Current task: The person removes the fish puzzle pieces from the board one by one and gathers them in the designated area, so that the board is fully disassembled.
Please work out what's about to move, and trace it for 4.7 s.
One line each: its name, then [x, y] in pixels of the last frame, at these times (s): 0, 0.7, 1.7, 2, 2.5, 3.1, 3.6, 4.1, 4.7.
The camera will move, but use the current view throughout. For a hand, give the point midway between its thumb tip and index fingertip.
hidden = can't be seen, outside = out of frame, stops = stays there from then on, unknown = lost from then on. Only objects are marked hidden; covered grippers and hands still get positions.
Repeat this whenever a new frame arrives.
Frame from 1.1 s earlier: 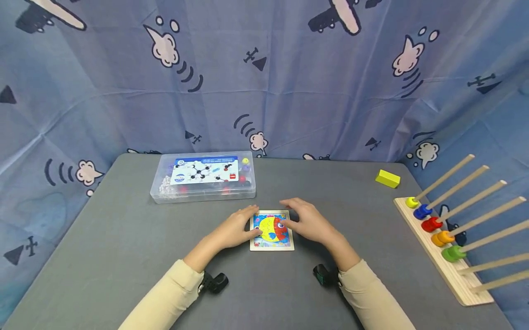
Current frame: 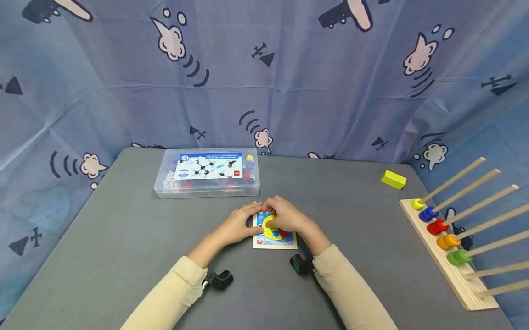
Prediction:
blue corner puzzle piece: [263, 217] [263, 216] [293, 211] [311, 209] [321, 207] stops
right hand: [274, 219] [274, 217] [303, 210] [322, 207] [332, 207] [332, 207] [332, 203] [320, 204] [287, 214]

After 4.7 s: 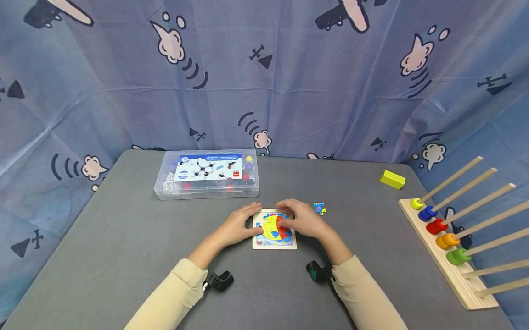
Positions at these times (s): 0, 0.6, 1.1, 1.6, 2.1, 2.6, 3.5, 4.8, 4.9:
blue, yellow and red edge puzzle piece: [274, 217] [273, 217] [272, 217] [272, 217] [272, 216] [272, 216] [322, 204] [339, 206] [338, 206]
right hand: [287, 214] [279, 217] [279, 218] [279, 217] [279, 217] [281, 216] [331, 203] [350, 204] [350, 203]

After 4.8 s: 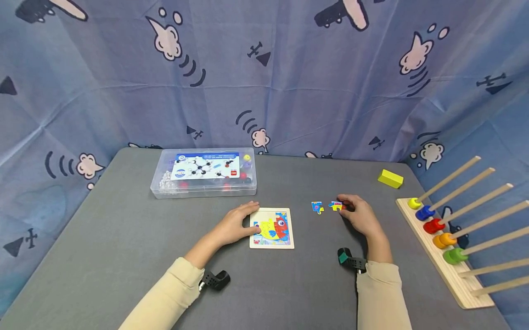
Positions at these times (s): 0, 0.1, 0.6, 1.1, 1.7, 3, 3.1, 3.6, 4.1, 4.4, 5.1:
blue and red corner puzzle piece: [282, 217] [282, 217] [282, 217] [282, 217] [281, 218] [282, 218] [282, 218] [281, 216] [283, 214] [299, 210] [352, 208]
right hand: [348, 203] [348, 202] [331, 198] [301, 206] [288, 220] [288, 222] [289, 220] [288, 217] [291, 214] [308, 209] [361, 206]

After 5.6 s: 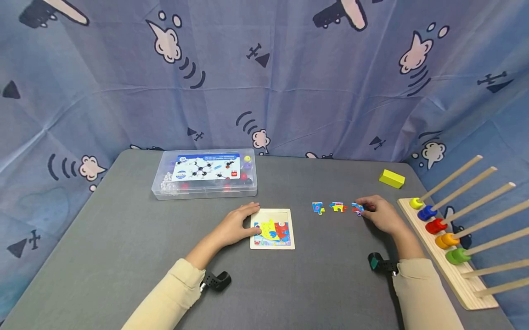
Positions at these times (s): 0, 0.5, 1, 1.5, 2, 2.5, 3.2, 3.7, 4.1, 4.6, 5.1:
fish tail puzzle piece: [262, 227] [262, 227] [262, 227] [262, 227] [262, 227] [260, 228] [262, 227] [286, 218] [313, 219] [325, 223] [323, 224]
right hand: [366, 207] [366, 204] [329, 209] [287, 220] [269, 227] [268, 228] [269, 225] [293, 220] [318, 219] [330, 223] [330, 224]

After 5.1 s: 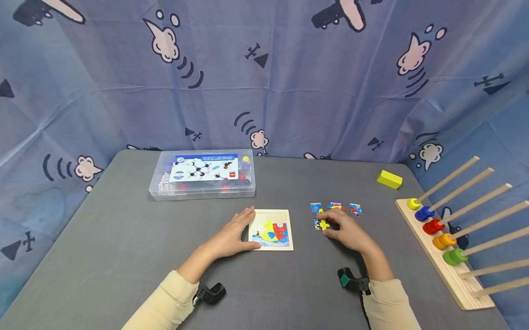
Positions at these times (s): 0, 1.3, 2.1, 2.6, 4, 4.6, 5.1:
yellow fish body puzzle piece: [270, 229] [270, 229] [269, 228] [270, 228] [275, 224] [311, 217] [331, 220]
right hand: [328, 225] [295, 223] [278, 227] [279, 228] [285, 221] [321, 214] [342, 216]

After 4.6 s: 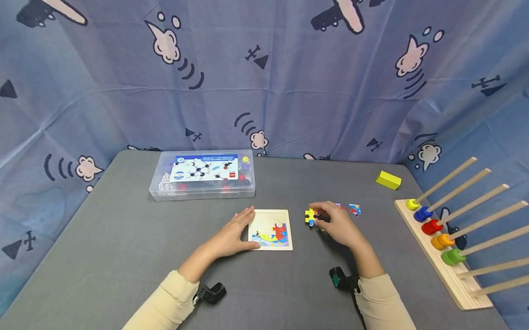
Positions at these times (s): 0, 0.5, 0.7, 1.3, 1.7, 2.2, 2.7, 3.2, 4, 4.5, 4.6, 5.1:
yellow fish body puzzle piece: [311, 217] [331, 220] [333, 220] [339, 223] stops
right hand: [320, 214] [341, 216] [344, 217] [348, 221] [349, 222] [349, 220] [339, 218] [310, 223] [286, 229] stops

